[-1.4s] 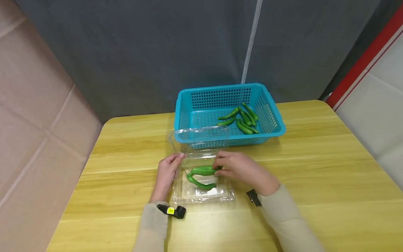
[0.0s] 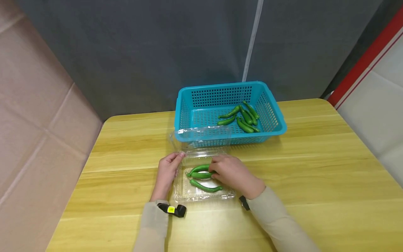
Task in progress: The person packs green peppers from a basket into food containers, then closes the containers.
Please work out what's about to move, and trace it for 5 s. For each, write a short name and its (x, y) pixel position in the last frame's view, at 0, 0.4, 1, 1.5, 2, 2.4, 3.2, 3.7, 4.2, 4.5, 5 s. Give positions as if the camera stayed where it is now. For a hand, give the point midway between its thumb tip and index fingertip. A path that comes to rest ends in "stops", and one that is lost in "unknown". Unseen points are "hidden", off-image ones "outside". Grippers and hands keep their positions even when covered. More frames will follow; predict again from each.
right hand: (211, 177) (211, 177) (212, 179) (210, 176) (205, 174) (204, 164) (225, 141) (239, 131) (247, 128) (248, 129) (252, 125)

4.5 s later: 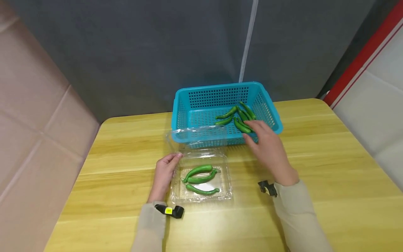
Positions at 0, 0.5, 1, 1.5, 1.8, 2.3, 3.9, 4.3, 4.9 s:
long curved green pepper: (241, 127) (241, 127) (241, 127) (241, 127) (241, 127) (241, 127) (236, 128) (236, 123) (238, 118)

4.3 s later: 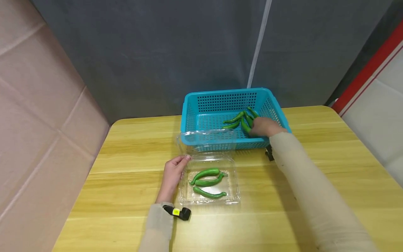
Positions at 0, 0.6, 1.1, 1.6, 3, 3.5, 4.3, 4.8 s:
long curved green pepper: (246, 127) (248, 122) (245, 116) (245, 113) (249, 125) (250, 124) (230, 143) (215, 159)
right hand: (255, 134) (257, 129) (251, 121) (251, 117) (256, 130) (256, 131) (239, 149) (223, 163)

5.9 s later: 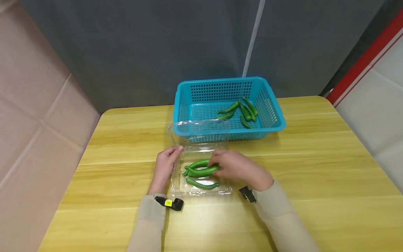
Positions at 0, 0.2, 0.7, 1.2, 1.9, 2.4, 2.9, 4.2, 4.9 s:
right hand: (211, 173) (210, 177) (211, 179) (211, 179) (209, 178) (207, 176) (203, 168) (236, 132) (244, 125)

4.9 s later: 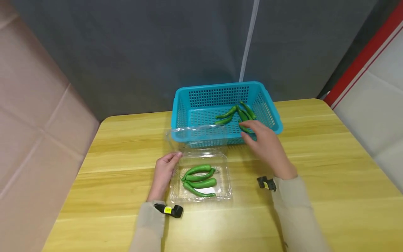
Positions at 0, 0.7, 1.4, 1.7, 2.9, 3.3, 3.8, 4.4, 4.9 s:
pair of green peppers: hidden hidden hidden hidden (232, 131) (233, 126) (235, 123) (236, 115) (236, 114)
right hand: (241, 129) (240, 126) (236, 130) (233, 131) (234, 131) (236, 126) (238, 121) (238, 114) (238, 114)

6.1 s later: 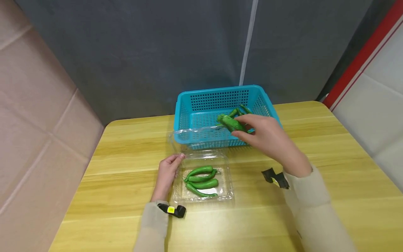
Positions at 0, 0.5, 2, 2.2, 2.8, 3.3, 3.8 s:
pair of green peppers: (231, 124) (231, 133) (210, 170) (209, 175) (201, 186) stops
right hand: (233, 130) (234, 138) (210, 172) (209, 176) (203, 184) stops

